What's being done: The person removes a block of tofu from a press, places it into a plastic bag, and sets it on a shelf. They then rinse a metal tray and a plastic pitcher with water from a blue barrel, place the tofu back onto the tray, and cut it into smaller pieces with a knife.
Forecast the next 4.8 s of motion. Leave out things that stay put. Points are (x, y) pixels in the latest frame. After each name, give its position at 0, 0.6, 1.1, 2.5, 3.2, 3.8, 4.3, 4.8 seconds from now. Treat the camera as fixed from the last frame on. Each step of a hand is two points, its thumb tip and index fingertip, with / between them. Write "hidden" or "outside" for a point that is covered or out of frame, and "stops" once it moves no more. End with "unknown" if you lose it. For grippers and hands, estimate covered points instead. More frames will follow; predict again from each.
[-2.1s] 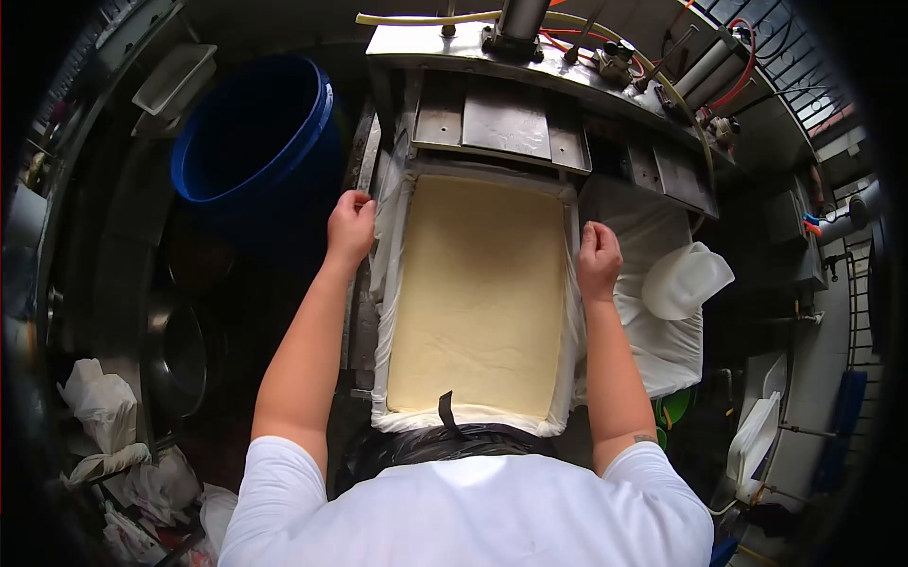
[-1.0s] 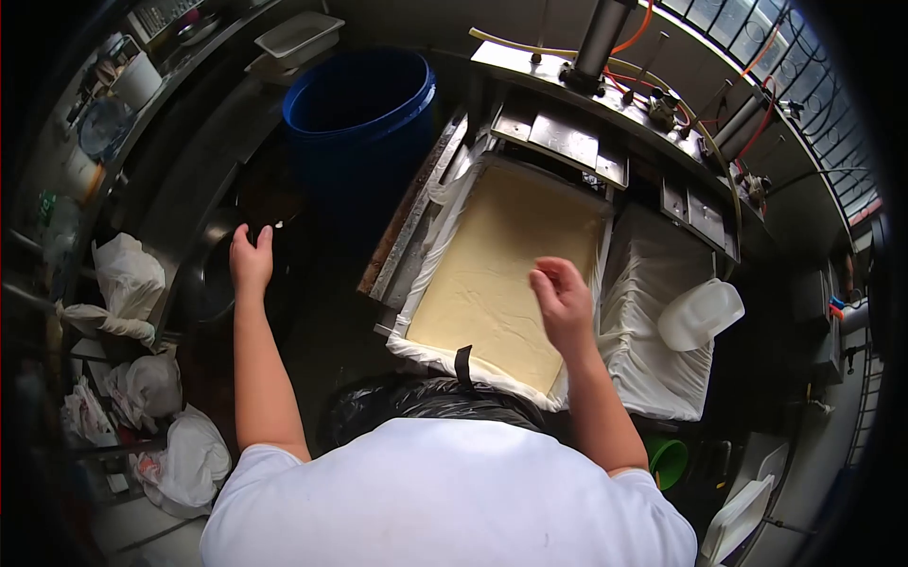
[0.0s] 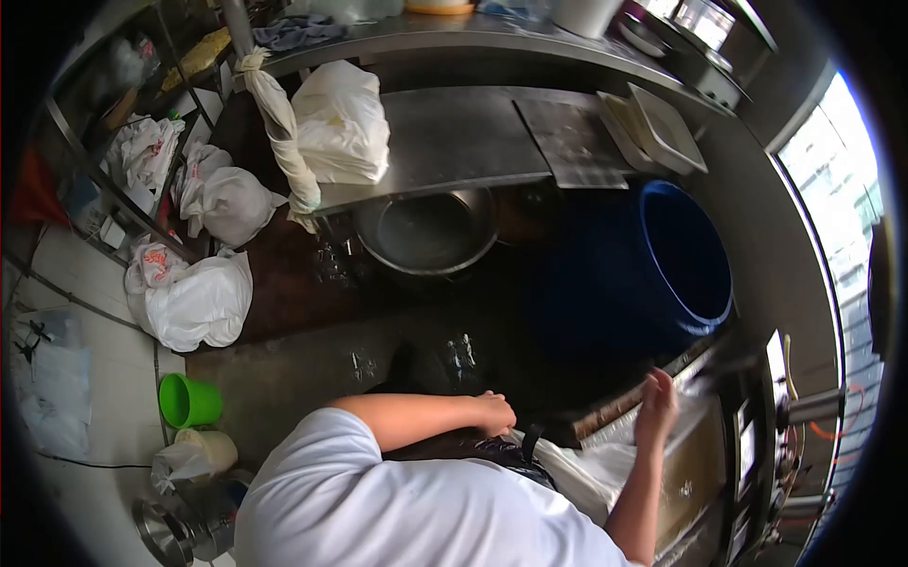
white plastic bag of tofu: (342, 128) (350, 159) (344, 156) outside outside hidden outside hidden
left hand: (503, 430)/(503, 427) (270, 310)/(266, 320) (315, 208)/(327, 222) outside outside unknown
right hand: (649, 377)/(652, 368) (323, 127)/(330, 112) (341, 123)/(349, 128) outside unknown

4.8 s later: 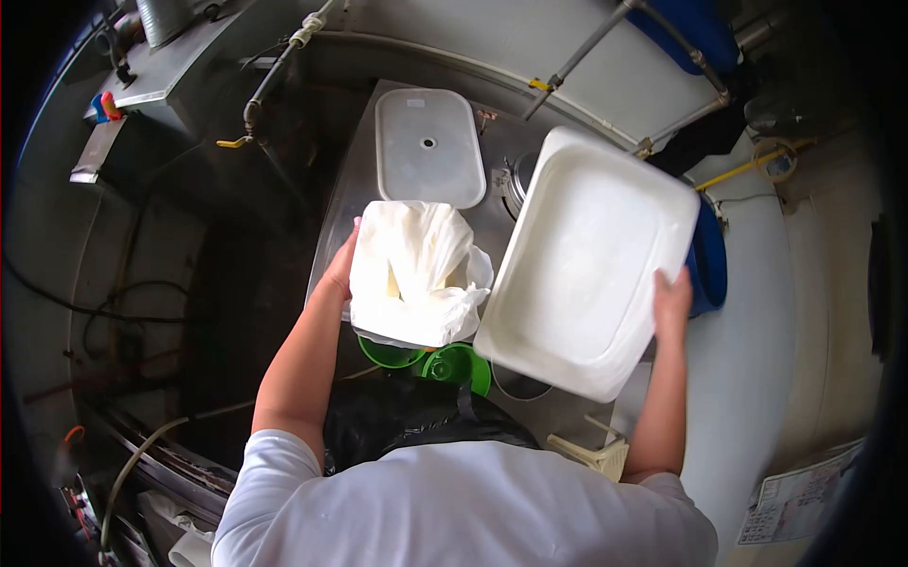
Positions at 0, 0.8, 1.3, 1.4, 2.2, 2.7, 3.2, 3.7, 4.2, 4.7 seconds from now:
white plastic bag of tofu: (414, 272) (414, 270) (413, 269) (411, 266) (417, 251) stops
white rectangular plastic tub: (589, 264) (423, 122) (423, 132) stops
left hand: (358, 213)/(394, 227) (369, 309)/(360, 310) (364, 315)/(364, 317) (376, 324)/(374, 327) (380, 348)/(371, 350) (303, 183)/(301, 182) (290, 119)/(283, 111) (293, 141)/(283, 134) (244, 138)/(236, 120) (254, 155)/(228, 147)
right hand: (658, 270)/(669, 260) (418, 169)/(441, 181) (487, 216)/(492, 203) (506, 281)/(521, 259) (513, 326)/(531, 298) (491, 251)/(511, 232) stops

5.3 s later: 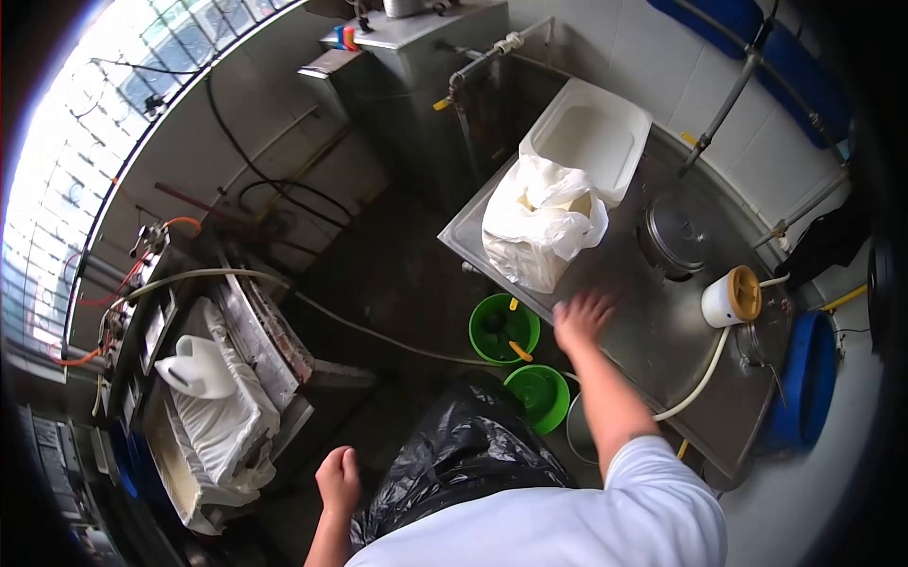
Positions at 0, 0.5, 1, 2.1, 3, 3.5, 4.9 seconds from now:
left hand: (349, 450)/(350, 450) (315, 564)/(312, 557) outside outside outside outside (261, 536)/(263, 528)
right hand: (561, 303)/(586, 286) (357, 489)/(355, 475) (311, 562)/(316, 549) outside outside outside outside

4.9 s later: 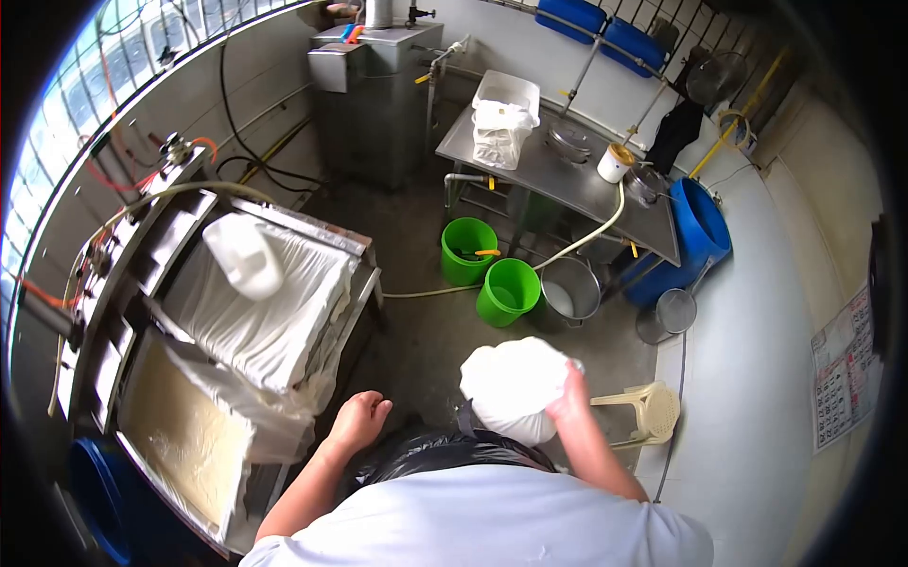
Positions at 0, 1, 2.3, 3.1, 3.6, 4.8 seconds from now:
white plastic bag of tofu: (514, 387) (556, 145) hidden hidden hidden hidden
left hand: (388, 402)/(381, 399) (434, 267)/(423, 274) (405, 482)/(405, 483) unknown
right hand: (570, 354)/(546, 351) (550, 118)/(541, 119) (424, 318)/(416, 316) outside outside unknown

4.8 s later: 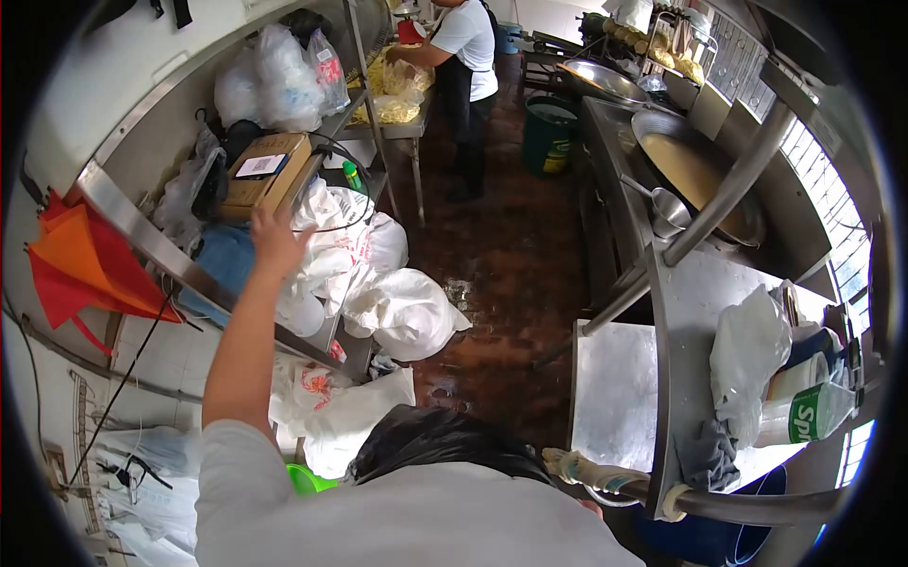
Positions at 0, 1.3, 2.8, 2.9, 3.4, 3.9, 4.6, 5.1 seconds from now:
large round steel basin: (610, 495) (610, 495) (610, 495) (610, 495) (610, 495) (610, 495) (610, 495) (628, 469)
left hand: (313, 225)/(284, 195) (296, 159)/(267, 143) outside outside outside outside (626, 553)/(625, 538) (601, 478)/(596, 479)
right hand: (567, 497)/(568, 499) (534, 499)/(533, 501) outside outside outside outside outside outside

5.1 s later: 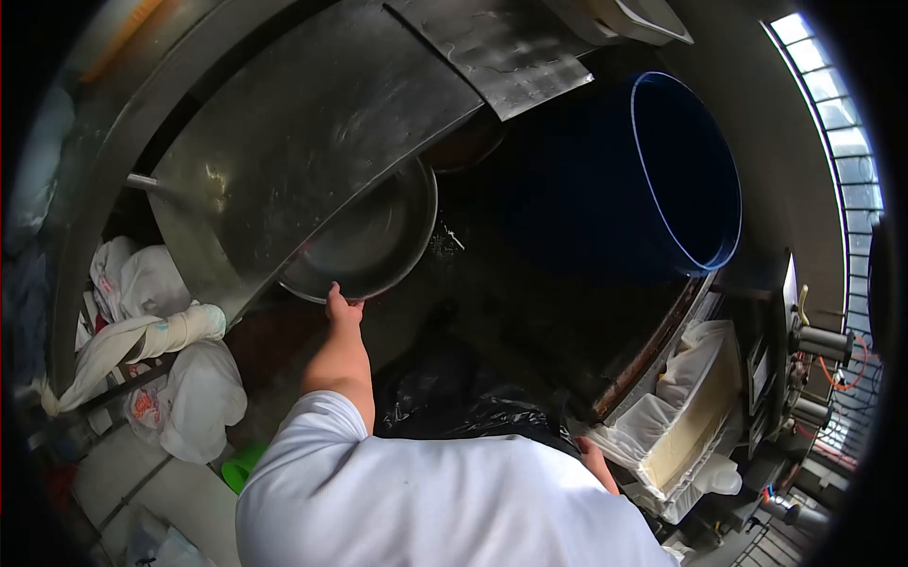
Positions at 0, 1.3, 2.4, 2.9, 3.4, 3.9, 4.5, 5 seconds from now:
large round steel basin: (369, 234) (511, 307) (316, 226) (213, 200) (218, 192) (218, 192) (218, 204) (461, 378)
flat rectangular metal sheet: (494, 50) (494, 50) (494, 50) (494, 50) (494, 50) (488, 78) (560, 301) (723, 465)
left hand: (334, 275)/(340, 276) (479, 359)/(467, 362) (255, 349)/(254, 344) (184, 297)/(191, 294) (285, 321)/(291, 327) (289, 375)/(293, 381) (234, 278)/(238, 274) (360, 420)/(361, 411)
right hand: (568, 441)/(571, 436) (529, 354)/(515, 357) (442, 268)/(482, 219) (489, 309)/(493, 309) (532, 120)/(529, 137) (545, 123)/(537, 122) (640, 399)/(637, 386) (706, 536)/(712, 515)

